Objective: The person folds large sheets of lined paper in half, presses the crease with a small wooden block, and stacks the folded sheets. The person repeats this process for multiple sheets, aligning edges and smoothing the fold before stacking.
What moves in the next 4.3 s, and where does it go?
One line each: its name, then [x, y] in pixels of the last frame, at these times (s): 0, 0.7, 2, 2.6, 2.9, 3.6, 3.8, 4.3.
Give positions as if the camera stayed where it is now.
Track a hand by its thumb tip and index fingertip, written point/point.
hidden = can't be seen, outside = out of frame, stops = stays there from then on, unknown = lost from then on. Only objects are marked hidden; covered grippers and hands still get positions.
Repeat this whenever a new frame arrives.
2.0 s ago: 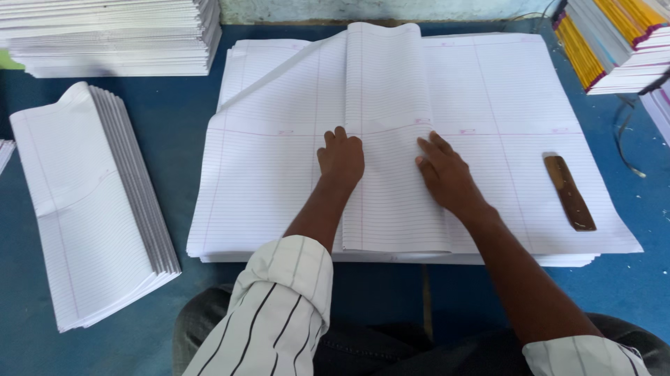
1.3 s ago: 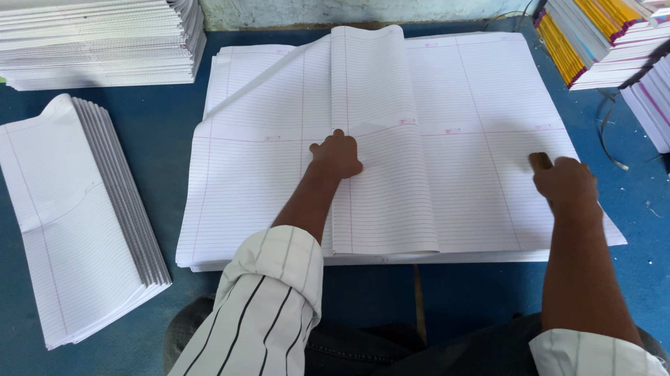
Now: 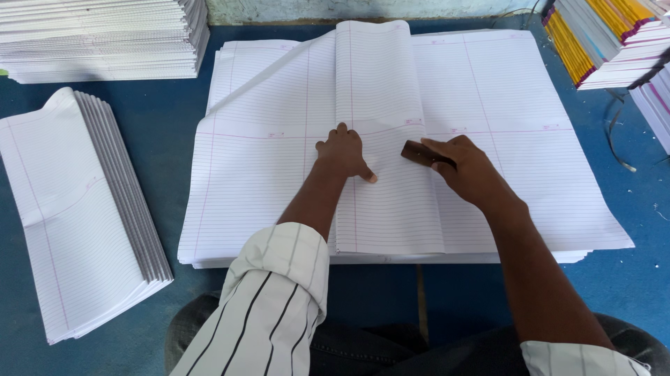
small brown wooden block: [427, 156] [425, 163] [414, 117] [409, 93] [406, 81] [404, 58] [402, 52] [401, 40]
right hand: [433, 166]/[424, 139] [435, 175]/[426, 155] [429, 132]/[419, 112] [425, 111]/[417, 91] [422, 102]/[416, 82] [420, 80]/[417, 60] [416, 74]/[415, 55] [414, 62]/[417, 43]

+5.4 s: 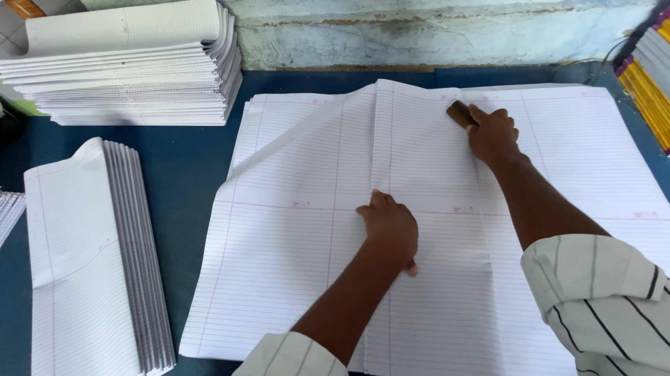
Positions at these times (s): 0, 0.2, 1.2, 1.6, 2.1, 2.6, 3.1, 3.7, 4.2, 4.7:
small brown wooden block: [464, 116] [466, 126] [465, 181] [465, 200] [470, 224] [478, 253] [481, 285] [489, 327] [497, 348] [548, 290]
left hand: [413, 278]/[387, 213] [413, 276]/[388, 210] [407, 261]/[399, 215] [405, 256]/[401, 212] [402, 284]/[404, 215] [406, 278]/[386, 221] [401, 276]/[385, 238] [403, 273]/[384, 234] stops
right hand: [469, 127]/[472, 106] [470, 138]/[472, 116] [470, 189]/[467, 164] [470, 208]/[467, 181] [476, 229]/[472, 202] [486, 257]/[477, 230] [497, 290]/[476, 260] [508, 330]/[480, 306] [514, 343]/[486, 331] [557, 296]/[543, 274]

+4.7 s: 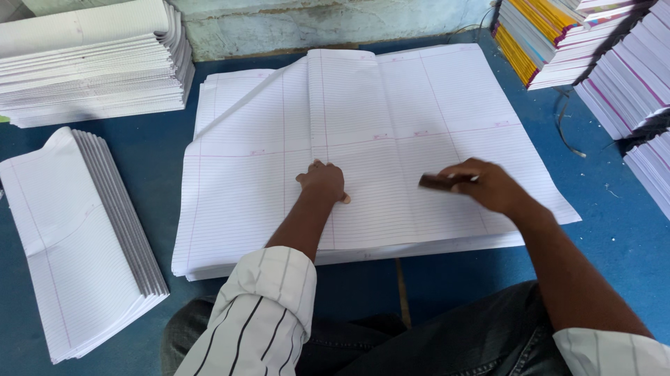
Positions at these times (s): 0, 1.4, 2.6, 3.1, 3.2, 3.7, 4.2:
small brown wooden block: [444, 183] [558, 241] stops
left hand: [349, 203]/[329, 174] [350, 201]/[328, 166] [352, 200]/[328, 164] [350, 201]/[329, 166] [350, 202]/[327, 166] [338, 176]/[306, 160] [327, 169]/[320, 180]
right hand: [453, 189]/[442, 176] [583, 201]/[593, 214] [410, 179]/[420, 159] [391, 177]/[398, 178] [390, 176]/[401, 176] [393, 172]/[399, 166] [392, 170]/[398, 166]

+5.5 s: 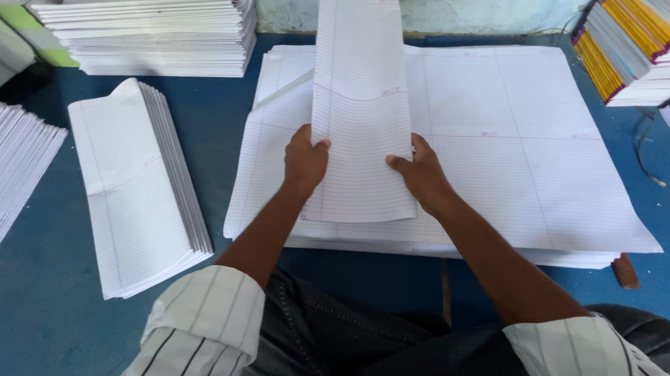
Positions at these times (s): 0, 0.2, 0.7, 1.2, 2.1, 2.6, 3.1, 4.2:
folded bundle of lined paper: [361, 107] [327, 101] [222, 113] [141, 137] [114, 177] [124, 185] [130, 186] [133, 188]
left hand: [326, 141]/[322, 133] [292, 137]/[288, 126] [185, 153]/[181, 143] [108, 186]/[102, 179] [91, 227]/[86, 219] [105, 234]/[94, 224] [108, 233]/[90, 222] [163, 192]/[145, 161]
right hand: [388, 157]/[400, 140] [355, 153]/[367, 135] [253, 169]/[264, 144] [181, 195]/[190, 176] [163, 228]/[174, 207] [173, 236]/[180, 212] [182, 238]/[203, 211] [195, 165]/[216, 141]

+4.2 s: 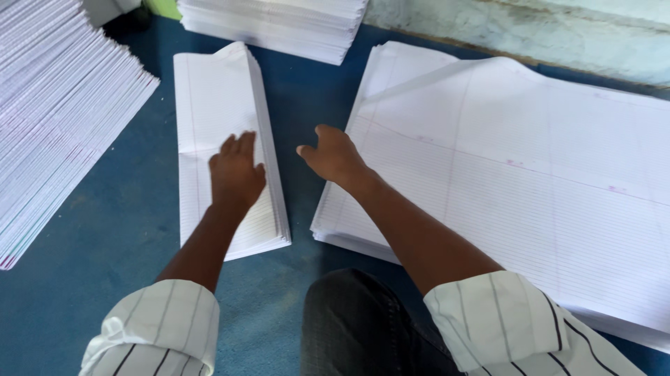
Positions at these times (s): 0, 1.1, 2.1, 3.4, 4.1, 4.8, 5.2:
bunch of large unfolded lined sheets: [539, 171] [539, 171] [539, 171] [488, 172] [501, 176] [501, 176] [522, 181]
left hand: [260, 168]/[250, 133] [458, 218]/[454, 207] [527, 260]/[534, 257] [637, 330]/[642, 313] [660, 330]/outside outside outside
right hand: [300, 149]/[321, 128] [508, 205]/[512, 200] [618, 265]/[616, 252] outside outside outside outside

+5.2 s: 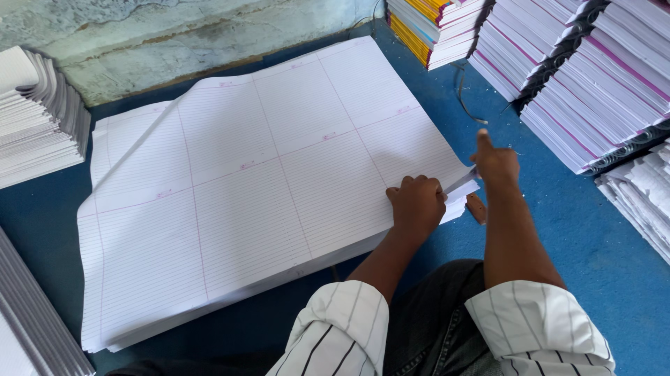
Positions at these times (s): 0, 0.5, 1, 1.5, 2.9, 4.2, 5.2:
left hand: [442, 195]/[438, 201] [441, 190]/[440, 196] [441, 190]/[440, 198] [441, 191]/[438, 196] [397, 146]/[404, 153] [351, 121]/[375, 128] [383, 101]/[377, 115]
right hand: [483, 131]/[474, 161] [519, 120]/[491, 142] [519, 121]/[490, 141] [482, 128]/[472, 162] [458, 180]/[487, 207] [470, 207]/[465, 206] [466, 209]/[464, 207]

